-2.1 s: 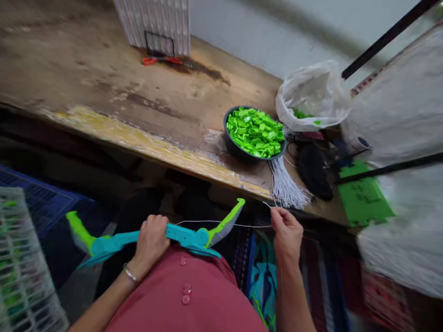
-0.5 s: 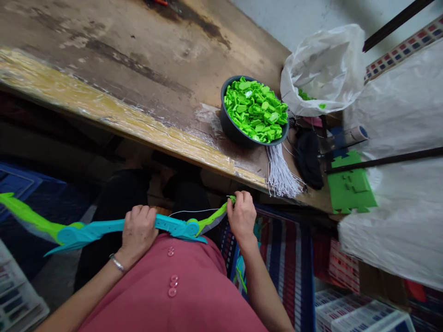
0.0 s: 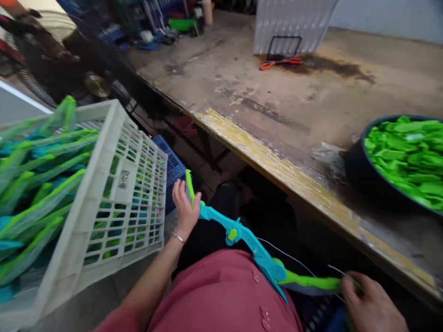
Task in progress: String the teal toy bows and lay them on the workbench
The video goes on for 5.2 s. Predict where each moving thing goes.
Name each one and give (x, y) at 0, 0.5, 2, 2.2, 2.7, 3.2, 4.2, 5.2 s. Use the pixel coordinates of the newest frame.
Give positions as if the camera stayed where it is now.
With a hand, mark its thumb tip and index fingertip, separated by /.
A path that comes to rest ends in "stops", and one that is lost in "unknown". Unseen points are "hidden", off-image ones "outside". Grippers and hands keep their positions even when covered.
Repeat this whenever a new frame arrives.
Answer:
teal and green toy bow: (237, 231) (261, 253) (206, 234) (211, 242) (226, 268) (247, 289) (241, 276) (237, 272)
white bowstring: (294, 259) hidden (200, 242) (299, 317) (299, 281) (233, 245) (228, 228) (228, 232)
left hand: (203, 193)/(192, 182) (190, 176)/(201, 184) (192, 223)/(217, 235) unknown

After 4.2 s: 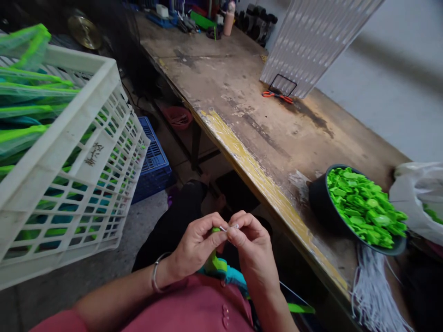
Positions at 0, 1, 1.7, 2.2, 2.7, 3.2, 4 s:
teal and green toy bow: (233, 277) (230, 273) (205, 269) (222, 275) (229, 270) (235, 274) (235, 282)
white bowstring: (226, 230) (225, 233) (228, 245) (226, 244) (230, 236) (242, 251) (239, 248)
right hand: (231, 228)/(235, 233) (234, 234)/(226, 229) unknown

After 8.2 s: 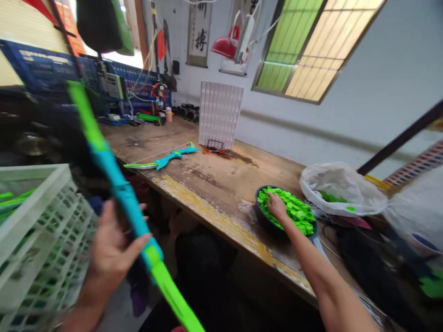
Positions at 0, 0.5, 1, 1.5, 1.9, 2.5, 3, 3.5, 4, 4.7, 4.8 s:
teal and green toy bow: (127, 198) (192, 204) (189, 200) (192, 245) (185, 262) (182, 256) (179, 261) (182, 260) (181, 258) (184, 261) (186, 261)
small green plastic cap: hidden hidden hidden (242, 210) (186, 260) (185, 255) (182, 256) (187, 256) (184, 255) (187, 256) (188, 256)
left hand: (161, 229)/(129, 196) (193, 229)/(186, 198) (179, 231)/(193, 210) (163, 273)/(185, 257) (158, 267)/(177, 267) (167, 249)/(179, 244) (183, 259)/(178, 257) (185, 259)/(178, 257) unknown
right hand: (267, 199)/(267, 195) (265, 200)/(265, 199) (272, 194)/(276, 194) (241, 214)/(243, 208) (190, 259)/(186, 262) (194, 256)/(185, 257) (190, 256)/(181, 260) (187, 257)/(186, 249) (186, 255)/(187, 252) (186, 254)/(180, 248) (187, 257)/(181, 253)

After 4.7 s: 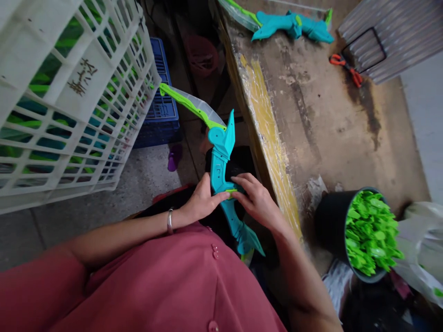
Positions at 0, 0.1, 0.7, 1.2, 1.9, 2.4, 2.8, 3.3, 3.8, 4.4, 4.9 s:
teal and green toy bow: (226, 194) (227, 194) (221, 193) (232, 218) (227, 218) (222, 210) (221, 207) (224, 205) (226, 206) (241, 227) (240, 206)
small green plastic cap: (231, 192) (232, 191) (223, 192) (224, 224) hidden hidden hidden hidden hidden hidden hidden
small green plastic cap: hidden hidden hidden hidden (356, 216) (227, 217) (222, 215) (223, 214) (224, 214) (236, 234) (240, 207)
left hand: (229, 192)/(219, 183) (228, 193)/(218, 182) (228, 192)/(226, 181) (240, 206)/(234, 199) (233, 215)/(240, 201) (228, 205)/(232, 193) (227, 201)/(228, 202) (224, 223)/(228, 206) (224, 218)/(225, 208) (241, 225)/(248, 205) (247, 197)/(232, 192)
right hand: (232, 191)/(228, 179) (230, 192)/(226, 183) (246, 188)/(249, 176) (354, 215)/(351, 212) (349, 216)/(351, 215) (229, 222)/(231, 215) (231, 216)/(228, 215) (230, 211)/(233, 206) (226, 209)/(230, 204) (255, 235)/(258, 219) (335, 279)/(331, 280)

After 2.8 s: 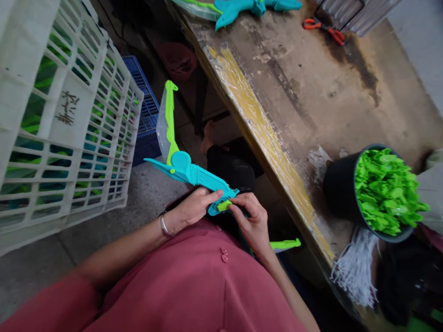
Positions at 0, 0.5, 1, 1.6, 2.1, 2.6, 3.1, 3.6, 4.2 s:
teal and green toy bow: (221, 198) (224, 196) (227, 197) (244, 213) (240, 193) (236, 202) (235, 210) (233, 216) (228, 219)
white bowstring: hidden hidden hidden hidden hidden (385, 252) (335, 216) (254, 193) (246, 195)
small green plastic cap: (224, 206) (225, 204) (227, 204) (241, 220) (240, 195) (237, 201) (236, 211) (231, 223) (225, 223)
left hand: (225, 191)/(228, 192) (227, 212)/(228, 196) (228, 209)/(227, 199) (243, 210)/(248, 190) (244, 183)/(230, 182) (238, 187)/(234, 187) (234, 189)/(238, 196) (226, 205)/(239, 199) (220, 208)/(234, 207)
right hand: (232, 205)/(229, 205) (231, 200)/(233, 195) (227, 199)/(230, 194) (259, 217)/(261, 202) (359, 247)/(355, 249) (364, 246)/(367, 253) (308, 222)/(307, 222) (247, 225)/(244, 223) (224, 216)/(223, 223)

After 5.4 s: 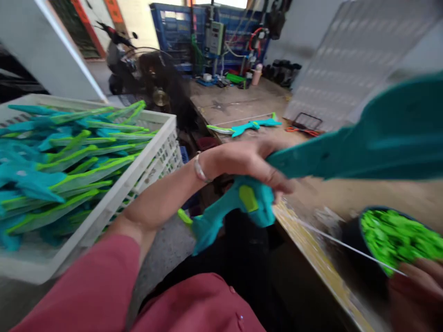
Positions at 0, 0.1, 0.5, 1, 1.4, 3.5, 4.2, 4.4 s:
teal and green toy bow: (251, 195) (248, 219) (226, 264) (229, 257) (230, 258) (243, 251) (165, 224) (168, 223)
white bowstring: (312, 255) (319, 256) (299, 286) (307, 266) (296, 261) hidden (171, 224) (174, 226)
small green plastic cap: (248, 197) (242, 223) (224, 267) hidden hidden hidden hidden hidden
left hand: (299, 147)/(294, 169) (287, 217)/(285, 202) (246, 270)/(249, 254) (240, 261)/(242, 249) (240, 262)/(243, 250) (160, 191)/(181, 202) (152, 214)/(179, 231) (154, 212)/(181, 229)

